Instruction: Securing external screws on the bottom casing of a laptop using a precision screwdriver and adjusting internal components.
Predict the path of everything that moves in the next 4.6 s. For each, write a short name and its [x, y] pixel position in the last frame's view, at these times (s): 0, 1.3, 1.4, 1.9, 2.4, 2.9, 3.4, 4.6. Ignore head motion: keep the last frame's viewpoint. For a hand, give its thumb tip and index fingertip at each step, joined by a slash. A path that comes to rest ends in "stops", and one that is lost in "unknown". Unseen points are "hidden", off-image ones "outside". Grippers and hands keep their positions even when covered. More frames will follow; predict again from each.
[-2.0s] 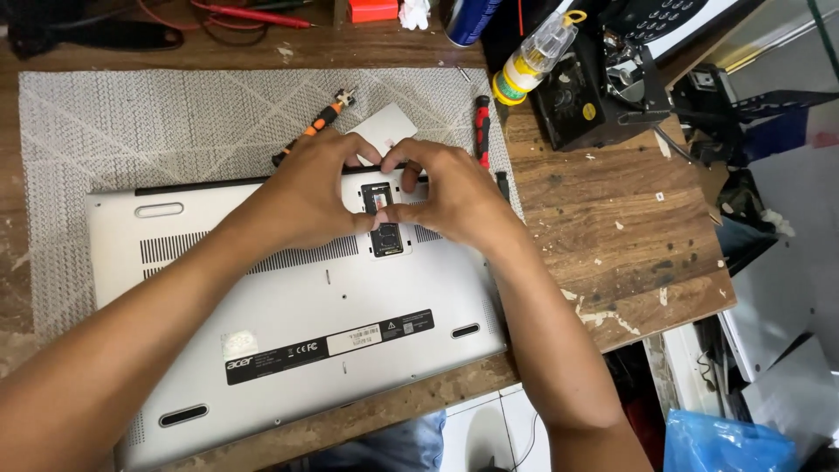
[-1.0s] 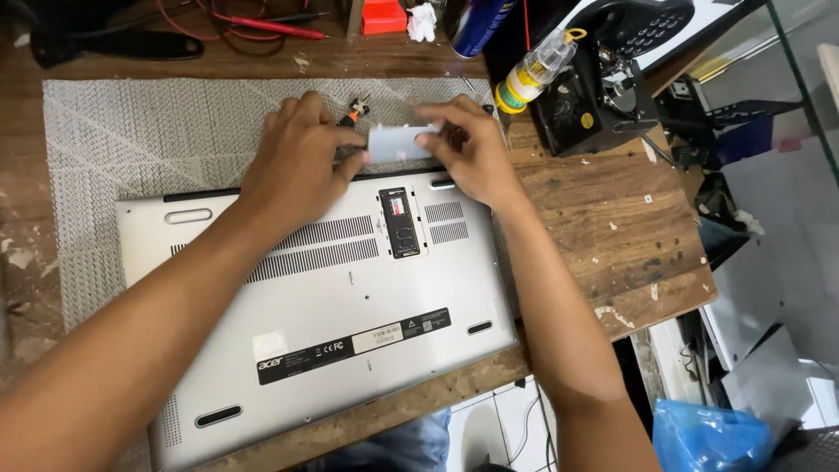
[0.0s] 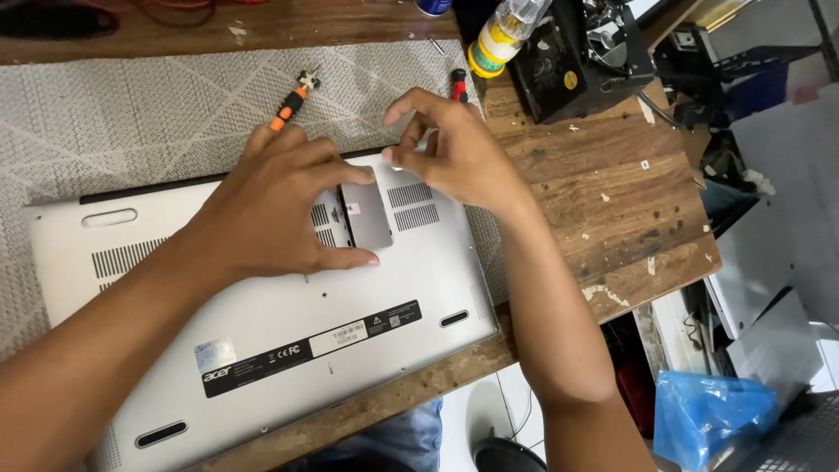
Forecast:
orange and black precision screwdriver: [285, 113] [285, 113] [285, 113] [285, 113] [269, 97] [314, 132] [385, 51] [398, 97]
left hand: [372, 269]/[369, 186] [345, 206]/[354, 160] [342, 191]/[351, 157] [340, 175]/[337, 161] [278, 105]/[281, 87] [334, 131]/[272, 65] [365, 179]/[334, 151] [350, 161]/[351, 144]
right hand: [384, 161]/[385, 130] [374, 253]/[345, 151] [370, 254]/[342, 151] [349, 247]/[335, 151] [341, 155]/[352, 113] [348, 151]/[347, 121] [386, 104]/[385, 89] [380, 121]/[383, 108]

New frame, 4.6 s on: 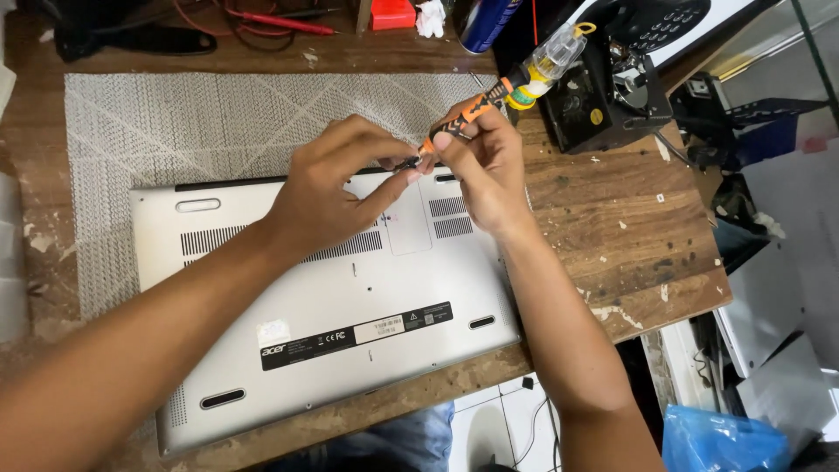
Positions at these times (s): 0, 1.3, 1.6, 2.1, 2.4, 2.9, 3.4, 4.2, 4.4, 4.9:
orange and black precision screwdriver: [465, 118] [470, 124] [476, 122] [485, 120] [479, 126] [477, 128] [478, 122] [479, 133] [480, 134] [474, 123]
left hand: [411, 169]/[417, 154] [409, 164]/[408, 161] [389, 138]/[390, 136] [399, 148]/[384, 111] [400, 153]/[379, 98] [403, 149]/[367, 83] [399, 153]/[370, 82] [395, 155]/[370, 74] [396, 159]/[371, 74] [400, 166]/[368, 66]
right hand: [437, 138]/[438, 127] [435, 128]/[457, 132] [442, 123]/[465, 129] [459, 112]/[475, 116] [444, 120]/[467, 120] [442, 124]/[464, 122] [440, 123]/[466, 117] [437, 153]/[452, 132] [437, 155]/[450, 134] [431, 139]/[453, 126]

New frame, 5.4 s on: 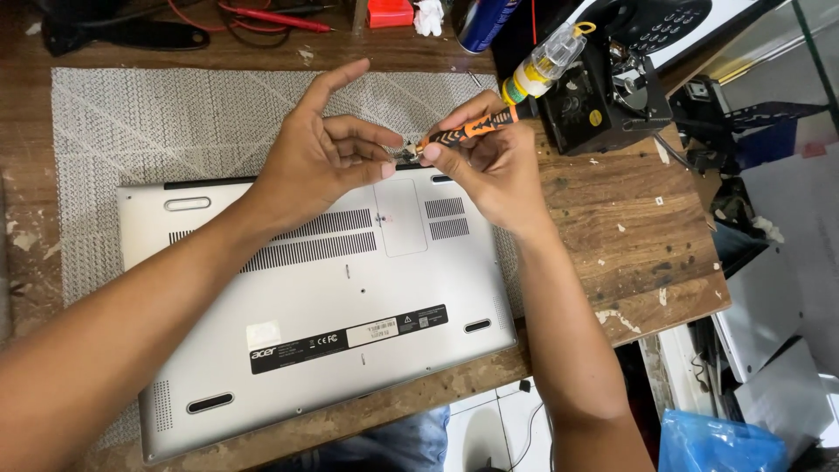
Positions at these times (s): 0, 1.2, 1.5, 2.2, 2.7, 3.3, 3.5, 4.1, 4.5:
orange and black precision screwdriver: [469, 130] [404, 168] [403, 180] [404, 185] [404, 186] [405, 185] [413, 184] [405, 190] [402, 193]
left hand: [394, 175]/[367, 65] [384, 210]/[390, 172] [372, 215]/[389, 169] [367, 214]/[391, 167] [369, 215]/[392, 166] [368, 215]/[389, 164] [367, 214]/[390, 165] [370, 213]/[393, 166] [374, 213]/[396, 170]
right hand: [426, 149]/[441, 132] [390, 201]/[422, 133] [399, 208]/[418, 146] [396, 212]/[427, 162] [396, 215]/[433, 166] [394, 216]/[435, 166] [399, 204]/[442, 162] [394, 214]/[432, 164] [389, 215]/[418, 176]

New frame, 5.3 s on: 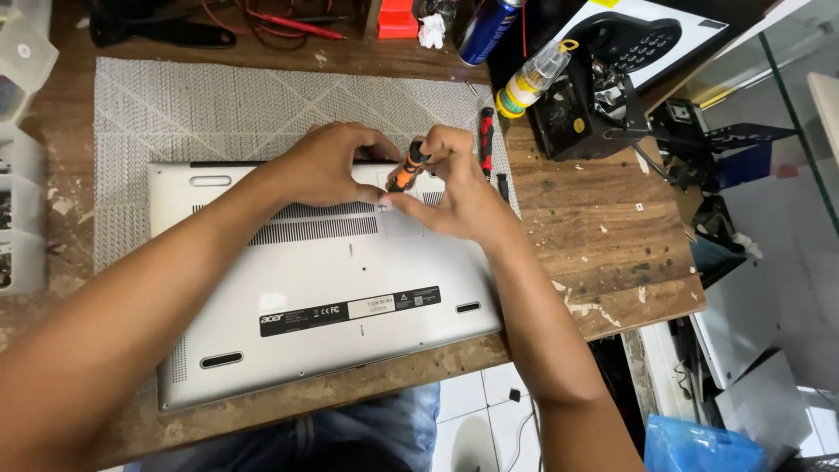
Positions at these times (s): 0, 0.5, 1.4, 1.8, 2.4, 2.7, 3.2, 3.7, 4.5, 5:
orange and black precision screwdriver: [405, 170] [408, 170] [405, 173] [437, 142] [440, 131] [435, 125] [390, 132] [365, 140] [335, 84] [238, 84]
left hand: [382, 201]/[398, 160] [380, 199]/[396, 160] [382, 201]/[400, 162] [383, 200]/[396, 160] [396, 207]/[380, 158] [355, 168]/[364, 160] [343, 161]/[360, 158] [350, 167]/[353, 160] [288, 188]/[299, 159] [180, 155]/[191, 129]
right hand: [390, 197]/[424, 154] [388, 197]/[421, 150] [394, 197]/[422, 152] [412, 169]/[472, 106] [414, 151]/[471, 82] [410, 152]/[459, 89] [381, 157]/[420, 94] [362, 157]/[379, 101] [314, 113]/outside [216, 111]/[269, 19]

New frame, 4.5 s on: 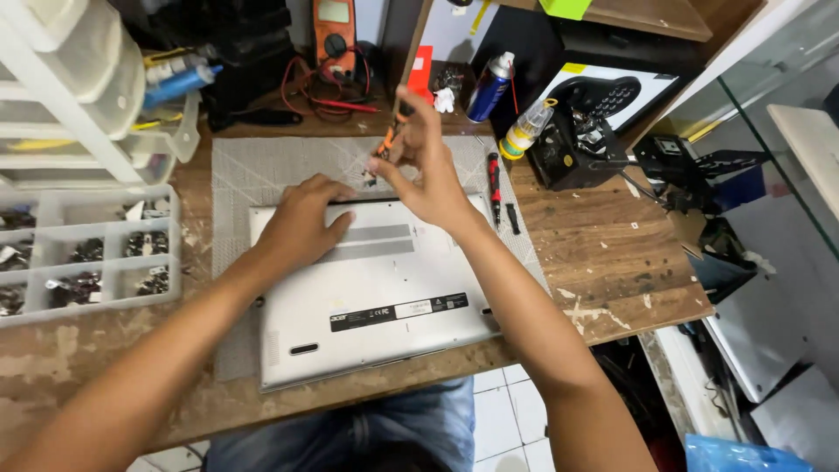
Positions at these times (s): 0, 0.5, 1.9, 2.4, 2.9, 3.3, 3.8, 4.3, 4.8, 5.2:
orange and black precision screwdriver: [387, 140] [319, 147] [327, 168] [326, 165] [329, 161] [330, 160] [329, 160] [328, 158] [328, 161] [294, 160]
left hand: [346, 217]/[353, 197] [277, 197]/[286, 178] [295, 208]/[291, 188] [289, 203]/[289, 194] [276, 191]/[267, 198] [280, 190]/[277, 175] [278, 189]/[279, 177] [276, 187]/[279, 177] [281, 194]/[273, 169] [236, 183]/[248, 181]
right hand: [372, 160]/[403, 90] [305, 165]/[340, 105] [314, 185]/[351, 124] [314, 180]/[342, 128] [318, 175]/[345, 127] [320, 171]/[353, 127] [317, 170]/[351, 133] [315, 171]/[347, 139] [315, 175]/[347, 134] [281, 182]/[310, 126]

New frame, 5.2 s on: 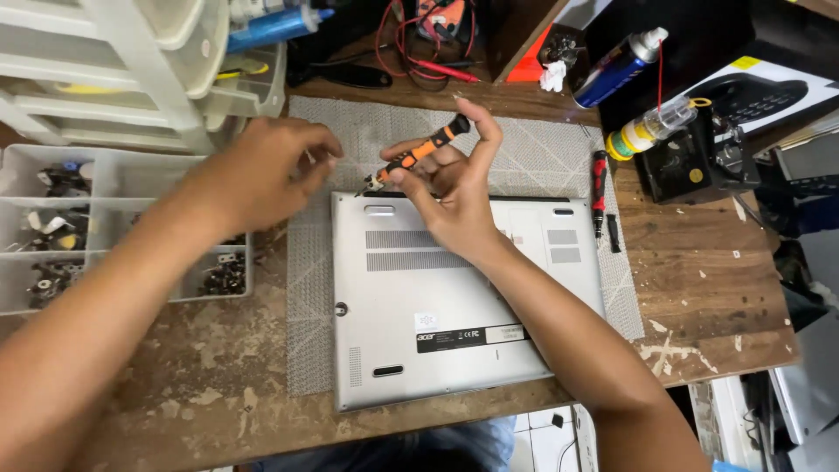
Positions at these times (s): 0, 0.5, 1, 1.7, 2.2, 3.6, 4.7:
orange and black precision screwdriver: [418, 152] [373, 163] [368, 167] [336, 163] [353, 170] [353, 168] [343, 175]
left hand: [331, 164]/[341, 161] [314, 202]/[325, 194] [320, 200]/[326, 191] [310, 183]/[330, 169] [311, 197]/[322, 188] [313, 205]/[331, 174] [320, 235]/[328, 182]
right hand: [395, 175]/[451, 111] [367, 187]/[399, 125] [365, 190]/[389, 134] [334, 185]/[348, 132] [340, 190]/[370, 153] [342, 186]/[377, 151] [330, 195]/[355, 162]

